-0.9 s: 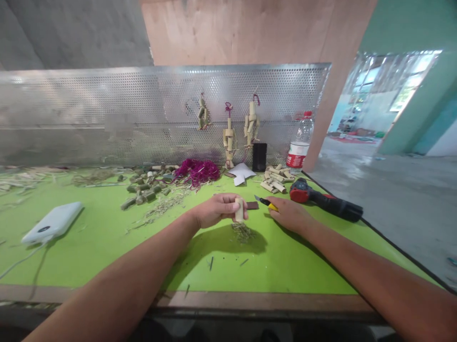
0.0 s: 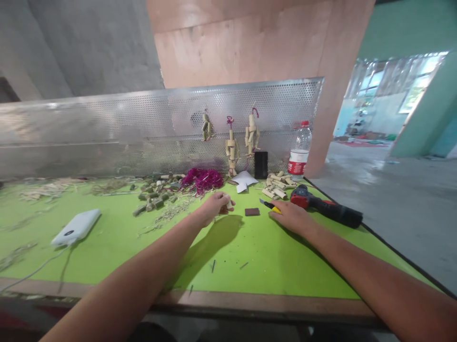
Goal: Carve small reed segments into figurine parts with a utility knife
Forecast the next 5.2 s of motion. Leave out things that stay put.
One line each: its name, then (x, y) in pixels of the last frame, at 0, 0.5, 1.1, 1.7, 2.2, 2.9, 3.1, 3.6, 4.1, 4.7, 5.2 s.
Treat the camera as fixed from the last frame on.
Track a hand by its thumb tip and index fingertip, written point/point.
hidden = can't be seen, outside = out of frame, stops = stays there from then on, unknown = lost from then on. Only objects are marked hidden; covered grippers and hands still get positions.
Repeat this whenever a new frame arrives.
short pale reed segment: (229, 204) (238, 203) (243, 215) (245, 223) stops
yellow utility knife: (273, 207) (277, 198) (257, 209) (255, 216) (253, 217) (253, 218) (252, 230) (251, 230) (252, 217) stops
left hand: (232, 196)/(233, 201) (241, 202)/(242, 201) (244, 209)/(248, 211) (246, 215)/(251, 215) (247, 214)/(245, 218) stops
right hand: (271, 211)/(269, 203) (268, 201)/(272, 193) (257, 211)/(261, 216) (257, 217)/(261, 222) (255, 218)/(262, 223) (255, 218)/(262, 222) (253, 228)/(262, 231) (251, 227)/(261, 229) (254, 218)/(260, 221) stops

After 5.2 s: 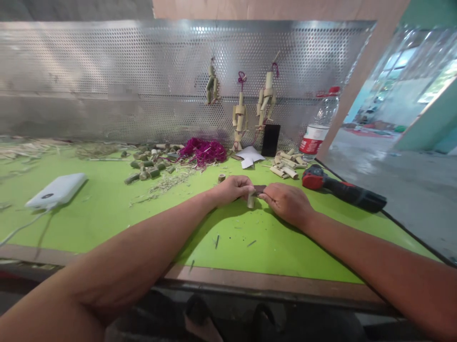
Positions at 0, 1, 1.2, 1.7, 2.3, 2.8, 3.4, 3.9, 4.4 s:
yellow utility knife: (258, 195) (258, 195) (258, 194) (258, 194) (259, 194) (255, 205) (256, 202) (258, 192) (255, 205)
right hand: (261, 196)/(267, 199) (259, 198)/(266, 201) (258, 198)/(266, 201) (260, 196)/(266, 198) (260, 195)/(267, 198) (255, 207)/(263, 208) (256, 204)/(264, 206) (259, 194)/(267, 197) (255, 206)/(264, 208)

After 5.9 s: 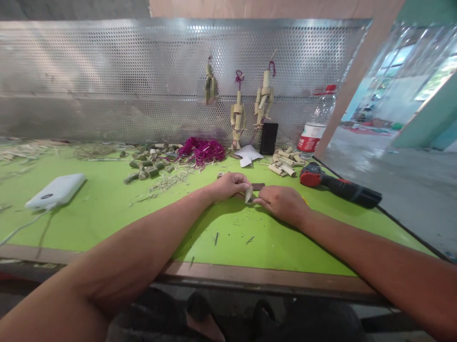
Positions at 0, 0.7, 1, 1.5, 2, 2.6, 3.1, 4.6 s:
yellow utility knife: (256, 199) (257, 192) (257, 191) (258, 189) (257, 191) (258, 188) (255, 204) (258, 192)

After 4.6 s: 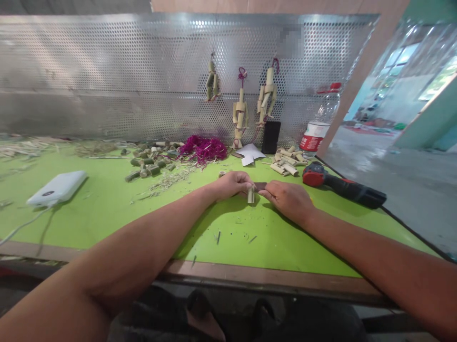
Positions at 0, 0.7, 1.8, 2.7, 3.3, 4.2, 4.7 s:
yellow utility knife: (260, 191) (258, 200) (260, 195) (259, 198) (259, 190) stops

